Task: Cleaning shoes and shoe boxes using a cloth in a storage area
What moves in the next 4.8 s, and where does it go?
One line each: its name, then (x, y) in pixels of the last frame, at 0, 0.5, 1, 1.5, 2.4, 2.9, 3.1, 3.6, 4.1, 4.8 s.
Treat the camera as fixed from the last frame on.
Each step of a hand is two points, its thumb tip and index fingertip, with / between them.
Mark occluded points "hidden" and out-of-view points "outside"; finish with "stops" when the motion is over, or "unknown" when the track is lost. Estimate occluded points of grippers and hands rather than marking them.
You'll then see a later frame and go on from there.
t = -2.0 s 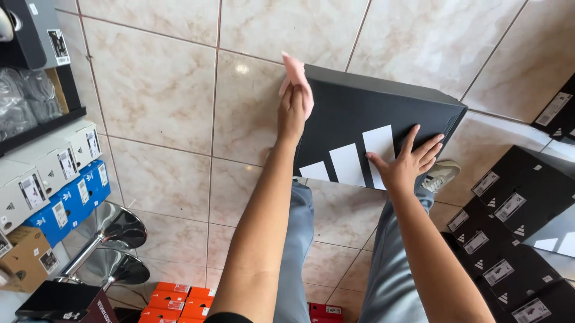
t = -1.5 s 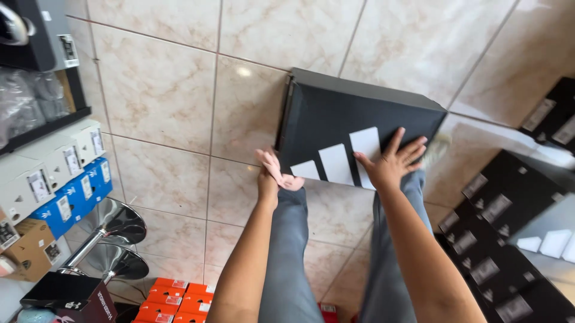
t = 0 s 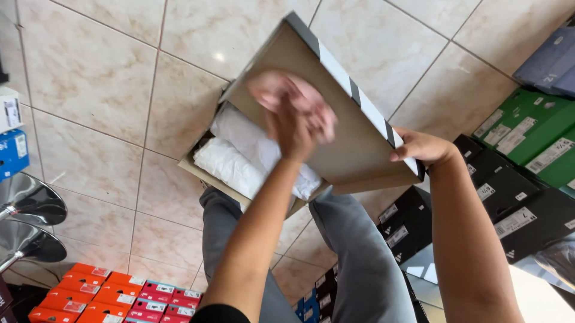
pink cloth: (295, 100) (304, 115) (326, 118) (331, 166) (212, 138) (200, 138) (171, 153) (223, 140) (277, 223) (444, 274)
black shoe box with three white stripes: (301, 130) (302, 135) (301, 125) (287, 124) (307, 126) (296, 124) (293, 124) (309, 130) (389, 203) outside
left hand: (316, 119)/(308, 108) (318, 130)/(315, 118) (334, 134)/(334, 130) (327, 169)/(330, 166) (241, 122)/(226, 114) (219, 119)/(206, 115) (177, 136)/(177, 133) (248, 122)/(234, 114) (296, 195)/(284, 194) (472, 263)/(447, 238)
right hand: (391, 161)/(374, 143) (393, 147)/(376, 133) (394, 147)/(378, 130) (381, 168)/(353, 130) (333, 147)/(347, 143) (324, 149)/(342, 140) (329, 150)/(341, 139) (338, 152)/(352, 140) (417, 200)/(413, 197) (566, 275)/(564, 276)

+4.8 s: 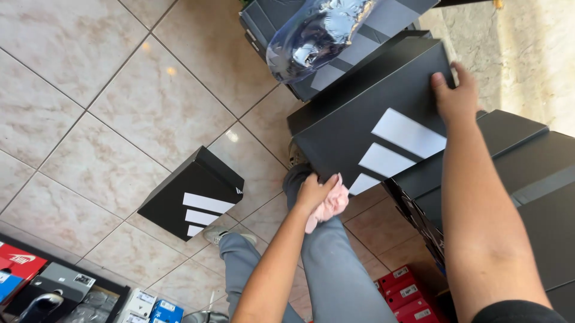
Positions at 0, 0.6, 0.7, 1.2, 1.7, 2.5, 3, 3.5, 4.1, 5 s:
pink cloth: (331, 203) (370, 177) (367, 185) (248, 231) (201, 164) (181, 149) (207, 120) (193, 171) (190, 171) (245, 137)
black shoe box with three white stripes: (377, 121) (427, 99) (431, 97) (316, 112) hidden hidden hidden hidden hidden hidden
black shoe box with three white stripes: (192, 196) (192, 196) (192, 196) (192, 196) (192, 196) (202, 163) (198, 168) (195, 164) (192, 161) (201, 146)
left hand: (332, 179)/(318, 173) (367, 150)/(357, 158) (370, 159)/(354, 157) (230, 222)/(238, 214) (178, 224)/(174, 219) (172, 188)/(159, 184) (168, 190)/(155, 184) (164, 190)/(153, 183) (160, 189)/(149, 182) (159, 158)/(148, 146)
right hand: (433, 78)/(449, 70) (488, 47)/(502, 27) (482, 55)/(511, 27) (249, 237)/(247, 203) (207, 183)/(200, 162) (160, 153)/(173, 148) (193, 119)/(195, 115) (207, 185)/(196, 189) (206, 186)/(188, 188) (234, 128)/(242, 118)

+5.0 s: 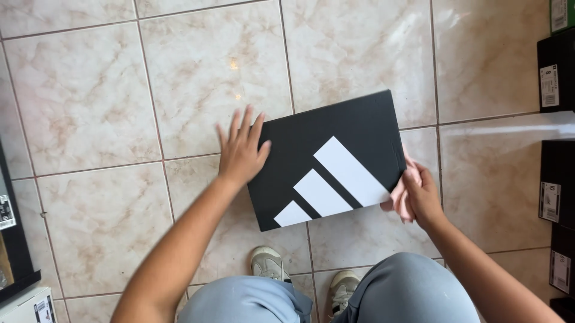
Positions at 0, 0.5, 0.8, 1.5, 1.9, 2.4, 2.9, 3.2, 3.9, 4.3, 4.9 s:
pink cloth: (403, 190) (366, 155) (368, 149) (397, 158) (368, 153) (384, 101) (386, 135) (400, 154) (194, 90) (171, 103) (212, 126)
black shoe box with three white stripes: (323, 161) (332, 123) (334, 117) (318, 131) (299, 119) (300, 125) (311, 126) (309, 129) (139, 184) (149, 184) (146, 186)
left hand: (266, 145)/(264, 120) (281, 133)/(269, 120) (283, 132)/(272, 119) (305, 168)/(315, 143) (318, 160)/(315, 130) (317, 172)/(319, 143) (292, 141)/(288, 111) (269, 138)/(267, 109) (138, 195)/(117, 154) (145, 199)/(121, 161) (138, 199)/(119, 159)
right hand: (403, 169)/(408, 162) (373, 138)/(384, 123) (375, 125)/(384, 113) (381, 159)/(390, 148) (370, 140)/(365, 140) (386, 88)/(384, 89) (383, 120)/(377, 125) (384, 114)/(374, 121) (192, 119)/(190, 92) (183, 141)/(162, 120) (218, 155)/(199, 136)

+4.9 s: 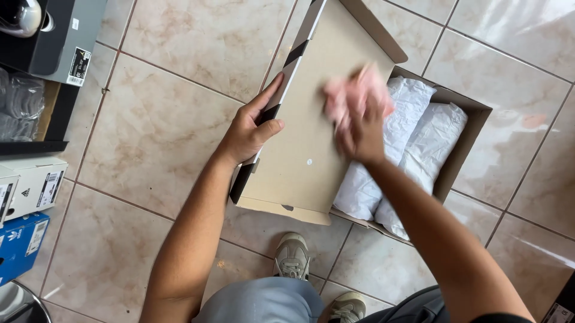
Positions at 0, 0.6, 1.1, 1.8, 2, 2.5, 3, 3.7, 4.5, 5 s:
pink cloth: (358, 94) (347, 102) (314, 158) (503, 238) (494, 252) (440, 247) (428, 252) outside outside outside
black shoe box with three white stripes: (359, 126) (358, 123) (371, 119) (434, 164) (425, 161) (401, 157) (395, 161) outside outside outside
left hand: (280, 125)/(282, 77) (278, 121)/(279, 72) (282, 119)/(282, 72) (405, 163)/(414, 124) (391, 148)/(371, 106) (360, 147)/(350, 140) (348, 148)/(342, 138) outside outside outside
right hand: (338, 123)/(341, 96) (333, 138)/(333, 108) (315, 191)/(305, 174) (492, 200)/(485, 209) (483, 218)/(476, 215) (426, 216)/(415, 211) (415, 229)/(409, 217) outside outside outside

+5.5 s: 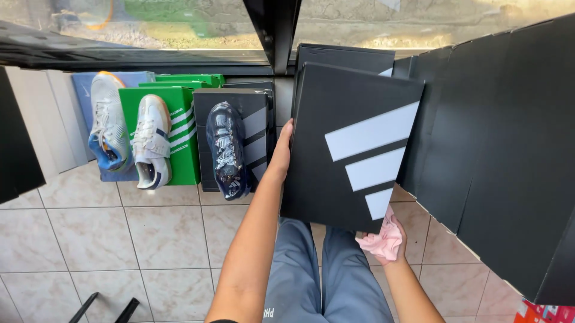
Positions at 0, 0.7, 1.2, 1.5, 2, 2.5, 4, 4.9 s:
pink cloth: (383, 240) (371, 214) (366, 215) (360, 217) (357, 209) (354, 207) (350, 206) (324, 233)
black shoe box with three white stripes: (350, 145) (377, 125) (369, 129) (364, 134) (352, 126) (341, 123) (315, 128) (335, 203)
dark sneaker wrapped in clear plastic: (227, 150) (227, 150) (227, 150) (227, 150) (227, 150) (227, 150) (227, 150) (268, 143)
left hand: (292, 124)/(295, 117) (297, 128)/(301, 130) (291, 137)/(293, 135) (286, 139)/(289, 139) (279, 158)/(281, 162) (271, 157)/(275, 161) (261, 171)/(269, 170) (288, 178)/(251, 154)
right hand: (393, 205)/(372, 210) (383, 197)/(373, 192) (386, 200)/(376, 195) (400, 208)/(391, 203) (399, 208)/(390, 204) (401, 212)/(392, 208) (362, 193)/(358, 191) (336, 219)/(328, 200)

